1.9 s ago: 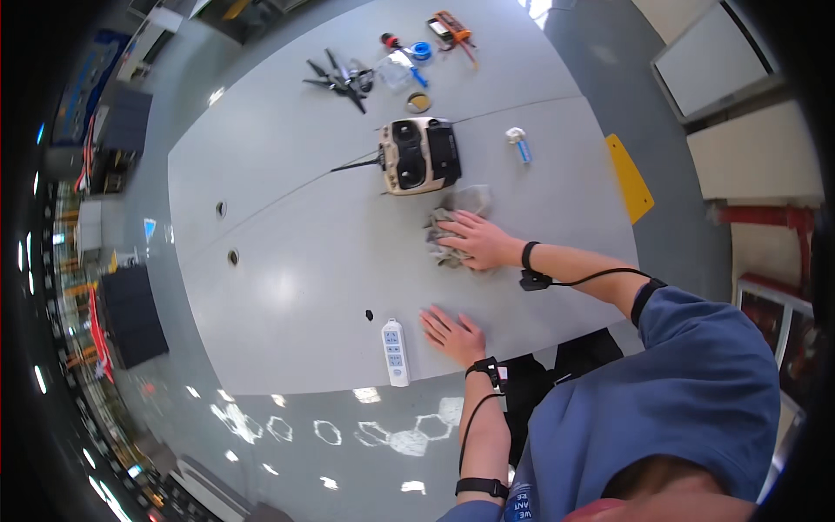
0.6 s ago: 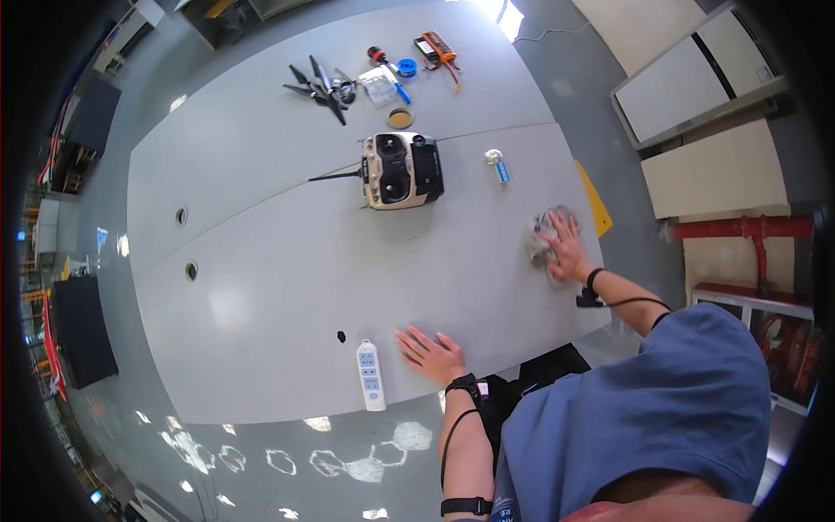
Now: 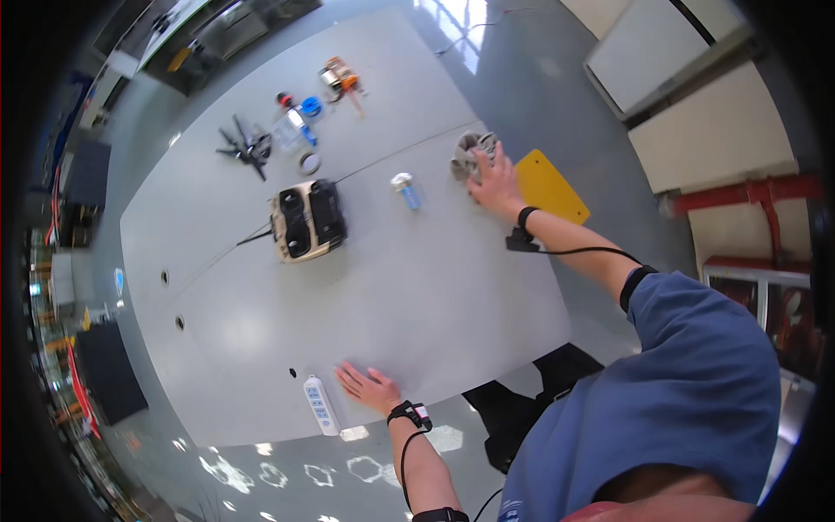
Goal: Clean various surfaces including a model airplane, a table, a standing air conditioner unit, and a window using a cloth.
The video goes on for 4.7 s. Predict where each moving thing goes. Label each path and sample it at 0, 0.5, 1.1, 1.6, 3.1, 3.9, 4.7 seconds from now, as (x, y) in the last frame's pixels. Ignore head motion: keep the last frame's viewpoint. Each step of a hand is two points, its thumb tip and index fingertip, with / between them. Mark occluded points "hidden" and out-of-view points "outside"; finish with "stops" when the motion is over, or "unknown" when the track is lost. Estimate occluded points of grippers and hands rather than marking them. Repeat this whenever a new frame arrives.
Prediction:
grey cleaning cloth: (472, 155) (527, 285) (518, 325) (639, 244) (701, 75) hidden hidden
left hand: (370, 371)/(344, 364) (453, 341)/(425, 340) (512, 411)/(495, 425) (547, 377)/(547, 377) (545, 81)/(537, 87) unknown
right hand: (473, 181)/(477, 151) (527, 315)/(527, 281) (523, 331)/(513, 307) (641, 243)/(640, 220) (704, 76)/(706, 76) unknown

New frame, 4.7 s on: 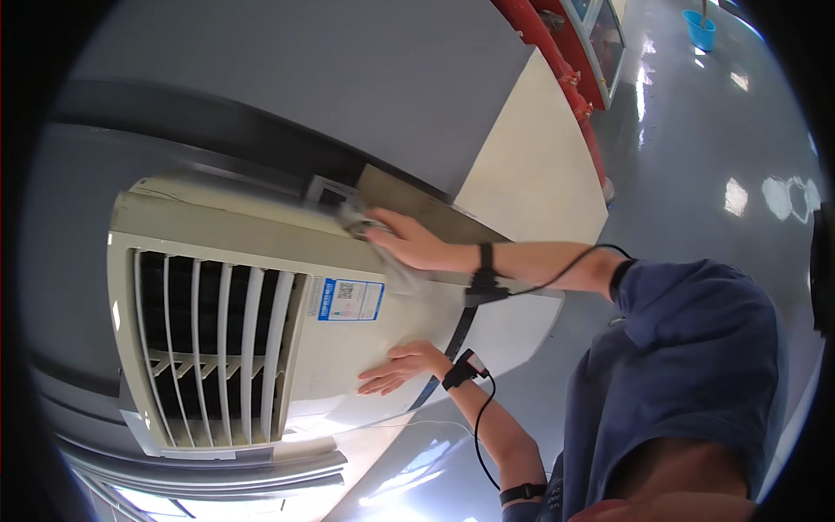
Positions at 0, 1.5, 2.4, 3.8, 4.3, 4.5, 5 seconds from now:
grey cleaning cloth: (378, 243) (374, 260) (326, 352) (214, 434) (185, 434) (160, 448) (109, 286)
right hand: (371, 232)/(365, 215) (378, 303)/(364, 272) (344, 381)/(312, 374) (242, 437)/(229, 439) (205, 438)/(196, 437) (161, 447)/(151, 448) (87, 287)/(78, 272)

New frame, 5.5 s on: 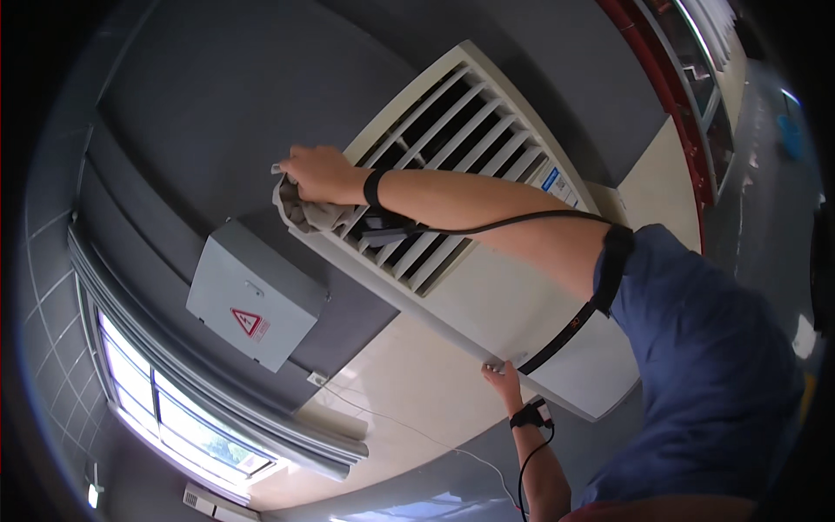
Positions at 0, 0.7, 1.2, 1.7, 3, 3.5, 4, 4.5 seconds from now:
grey cleaning cloth: (304, 205) (527, 65) (568, 264) (479, 320) (498, 358) (544, 388) (614, 333) (614, 260)
left hand: (508, 360)/(486, 360) (524, 352)/(500, 350) (527, 358)/(502, 352) (515, 371)/(493, 359) (491, 370)/(489, 360) (515, 368)/(496, 363) (504, 369)/(486, 367) (500, 369)/(483, 369)
right hand: (302, 183)/(286, 173) (524, 58)/(525, 41) (563, 277)/(569, 249) (484, 341)/(470, 316) (516, 375)/(492, 362) (563, 388)/(548, 390) (618, 346)/(610, 334) (611, 275)/(608, 252)

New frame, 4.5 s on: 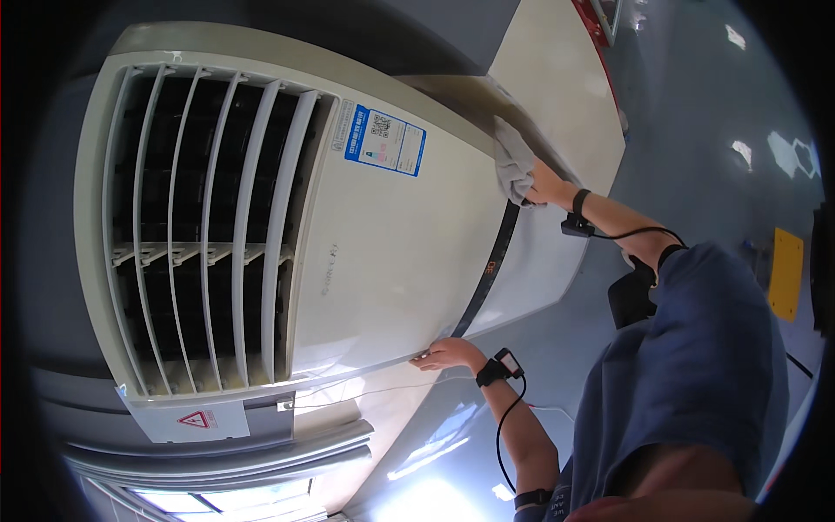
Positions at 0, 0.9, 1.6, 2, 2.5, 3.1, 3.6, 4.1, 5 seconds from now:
grey cleaning cloth: (513, 163) (423, 344) (538, 257) (573, 190) (501, 315) (558, 204) (560, 281) (577, 211) (349, 386)
left hand: (433, 343)/(415, 349) (430, 352)/(416, 344) (425, 356)/(420, 352) (437, 348)/(429, 345) (424, 359)/(416, 355) (429, 353)/(419, 359) (435, 351)/(420, 359) (461, 326)/(441, 336) (466, 308)/(438, 316)
right hand: (516, 183)/(501, 155) (447, 343)/(425, 351) (551, 273)/(531, 269) (565, 191)/(567, 182) (491, 308)/(491, 295) (502, 289)/(501, 283) (419, 382)/(417, 378) (578, 200)/(575, 205) (371, 364)/(351, 384)

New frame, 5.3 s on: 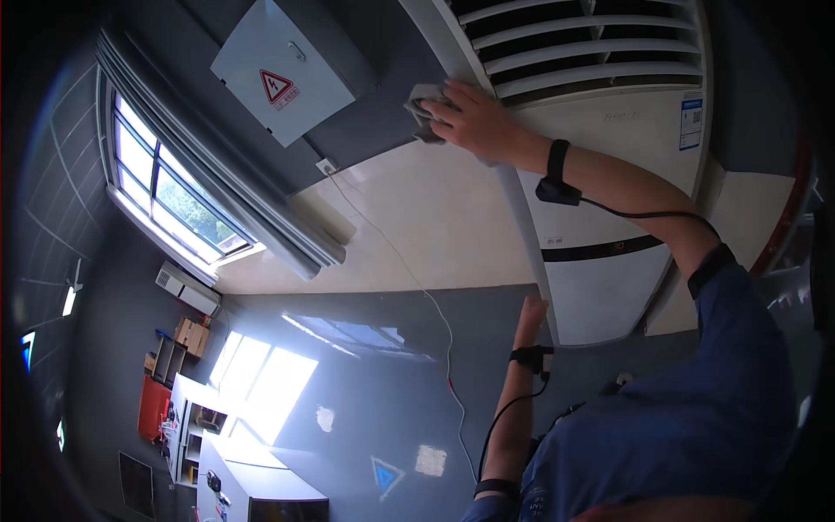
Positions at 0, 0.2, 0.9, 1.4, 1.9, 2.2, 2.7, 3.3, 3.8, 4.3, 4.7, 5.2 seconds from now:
grey cleaning cloth: (428, 112) (476, 195) (529, 267) (536, 278) (498, 305) (478, 318) (451, 336) (402, 328) (313, 304) (248, 191) (273, 199) (308, 210)
left hand: (546, 304)/(539, 294) (537, 323)/(535, 315) (471, 491)/(476, 487) (504, 518)/(507, 514) (482, 483)/(487, 481) (445, 490)/(450, 488) (424, 491)/(429, 489) (356, 437)/(362, 437) (308, 399)/(314, 401) (295, 364)/(299, 365) (288, 306)/(292, 308) (311, 254)/(317, 262)
right hand: (457, 130)/(444, 123) (493, 200)/(489, 194) (520, 265)/(521, 262) (541, 270)/(541, 267) (619, 361)/(619, 355) (601, 379)/(601, 375) (457, 331)/(460, 330) (408, 338)/(410, 333) (311, 301)/(312, 302) (253, 191)/(247, 186) (224, 136)/(217, 134) (310, 215)/(308, 215)

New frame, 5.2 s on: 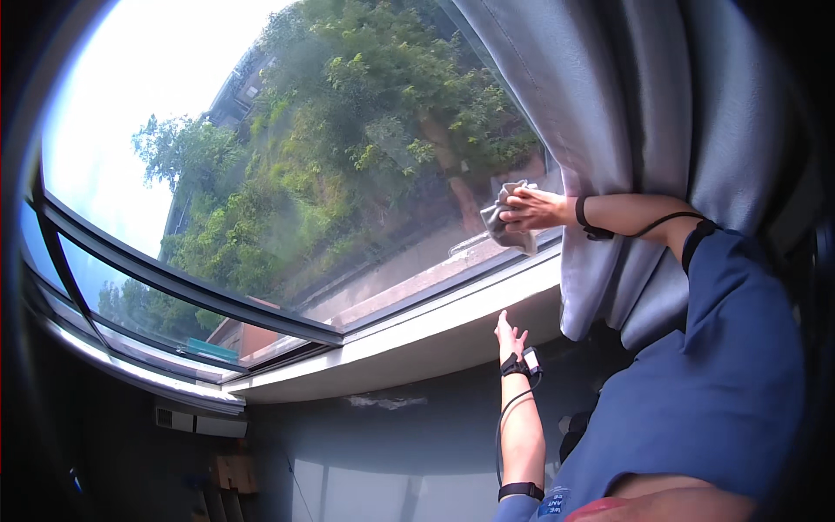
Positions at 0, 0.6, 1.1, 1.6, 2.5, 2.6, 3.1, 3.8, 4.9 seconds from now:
grey cleaning cloth: (510, 215) outside (463, 41) (523, 150) (538, 223) (521, 227) (318, 49) (460, 257) (469, 254)
left hand: (504, 310)/(501, 321) (499, 294)/(495, 308) (503, 295)/(497, 312) (497, 301)/(498, 315) (494, 298)/(495, 306) (505, 298)/(505, 307) (519, 290)/(522, 301) (483, 362)/(489, 355) (481, 377)/(485, 371)
right hand: (521, 225)/(514, 227) outside (489, 60)/(478, 26) (542, 165)/(527, 148) (538, 237)/(536, 220) (528, 247)/(523, 232) (348, 50)/(320, 8) (475, 259)/(450, 260) (475, 264)/(454, 255)

